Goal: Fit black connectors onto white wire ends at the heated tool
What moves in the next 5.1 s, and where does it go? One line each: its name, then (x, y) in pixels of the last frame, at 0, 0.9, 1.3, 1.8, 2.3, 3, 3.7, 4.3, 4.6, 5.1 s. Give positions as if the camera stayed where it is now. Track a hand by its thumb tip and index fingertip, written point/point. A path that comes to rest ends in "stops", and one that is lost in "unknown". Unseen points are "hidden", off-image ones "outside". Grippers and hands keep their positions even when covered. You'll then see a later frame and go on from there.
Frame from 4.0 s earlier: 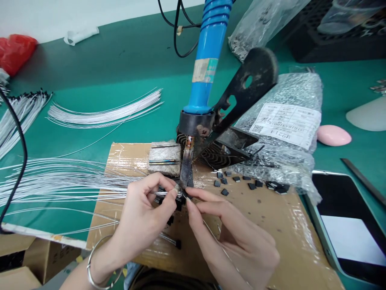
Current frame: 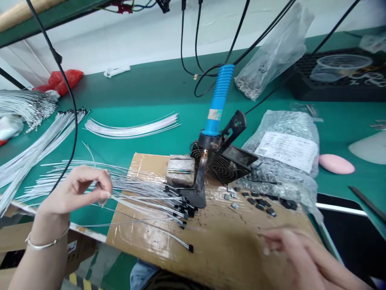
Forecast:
thin silver solder wire: hidden (238, 264) (233, 259) (233, 254) (234, 238) (230, 235) stops
pair of white wires: (103, 189) (132, 201) (136, 202) (143, 200) stops
left hand: (112, 191)/(107, 200) (149, 210)/(145, 220) (165, 222)/(170, 215) (197, 228)/(195, 242) (195, 216)/(191, 227) (195, 217)/(191, 229) (194, 216)/(189, 229) (190, 215)/(189, 229) stops
right hand: (263, 230)/(257, 242) (199, 237)/(205, 258) (205, 237)/(208, 256) (209, 231)/(206, 246) (210, 216)/(198, 215) (201, 220)/(198, 226) (203, 218)/(200, 231) (203, 214)/(198, 223) (203, 214)/(198, 226) (204, 214)/(198, 223)

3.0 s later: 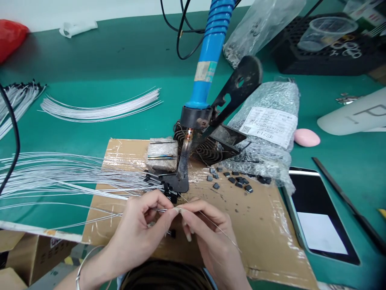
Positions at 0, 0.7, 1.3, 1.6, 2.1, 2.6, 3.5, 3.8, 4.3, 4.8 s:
left hand: (176, 207)/(172, 220) (175, 206)/(170, 219) (172, 204)/(171, 218) (172, 205)/(171, 220) (173, 203)/(172, 219) (176, 203)/(174, 218) (176, 201)/(175, 215) (175, 203)/(174, 216) (172, 197)/(173, 209) (170, 203)/(174, 212)
right hand: (183, 210)/(180, 217) (184, 210)/(181, 221) (184, 205)/(180, 214) (185, 206)/(180, 217) (185, 206)/(179, 214) (184, 205)/(178, 212) (184, 204)/(175, 202) (185, 204)/(177, 207) (184, 205)/(176, 203) (182, 204)/(175, 208)

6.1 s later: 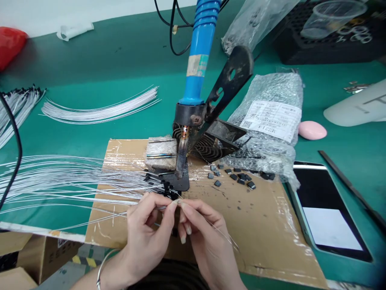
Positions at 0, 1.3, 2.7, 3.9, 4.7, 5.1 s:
thin silver solder wire: (212, 226) (256, 230) (220, 225) (214, 214) stops
pair of white wires: (118, 201) (118, 201) (120, 197) (120, 182) stops
small black connector: hidden (211, 194) (180, 204) (178, 182) stops
left hand: (171, 203)/(175, 213) (170, 200)/(173, 206) (174, 202)/(174, 210) (173, 182)/(172, 187) (174, 179)/(173, 184) (174, 179)/(174, 184)
right hand: (183, 203)/(176, 209) (212, 193)/(208, 191) (183, 200)/(181, 203) (197, 192)/(201, 209) (197, 189)/(202, 207) (198, 189)/(204, 208)

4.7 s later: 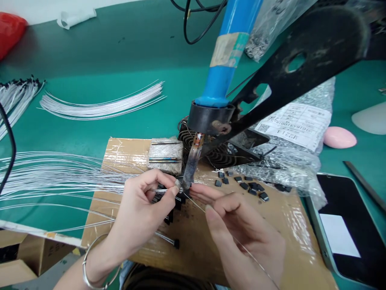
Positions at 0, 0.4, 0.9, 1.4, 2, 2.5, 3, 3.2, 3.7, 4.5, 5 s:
thin silver solder wire: (229, 235) (229, 236) (229, 236) (228, 240) (227, 242) stops
right hand: (205, 202)/(211, 224) (206, 202)/(213, 227) (204, 203)/(210, 223) (204, 204)/(209, 227) (198, 207)/(205, 228) (200, 207)/(204, 227) (200, 207)/(204, 226) (200, 206)/(204, 225) (201, 205)/(204, 226) (199, 205)/(203, 225) (199, 205)/(201, 223)

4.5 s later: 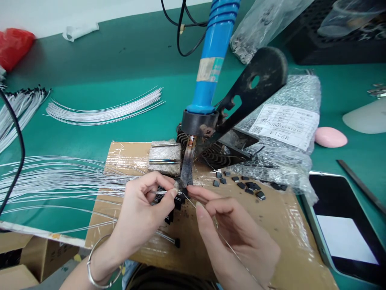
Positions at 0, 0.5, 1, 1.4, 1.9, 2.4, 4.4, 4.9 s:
pair of white wires: hidden hidden hidden hidden hidden hidden (107, 115) (63, 113)
left hand: (178, 190)/(176, 196) (178, 191)/(177, 196) (178, 191)/(177, 197) (177, 192)/(176, 198) (177, 192)/(177, 198) (177, 192)/(178, 199) (128, 116)/(125, 107) (64, 113)/(69, 117)

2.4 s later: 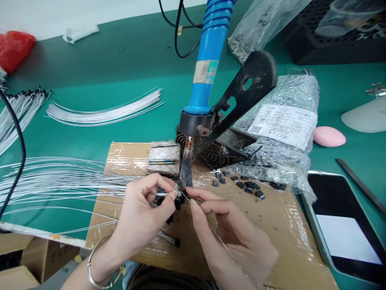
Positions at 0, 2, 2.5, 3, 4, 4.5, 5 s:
thin silver solder wire: (219, 239) hidden hidden outside (223, 272) (223, 238) (215, 241)
pair of white wires: hidden (107, 116) (64, 115) (75, 253) (109, 199) (123, 201) (118, 204)
left hand: (176, 192)/(177, 199) (127, 117)/(124, 108) (64, 115)/(69, 118) (73, 247)/(72, 260) (178, 232)/(179, 247) (175, 212)/(175, 220) (174, 213)/(174, 222)

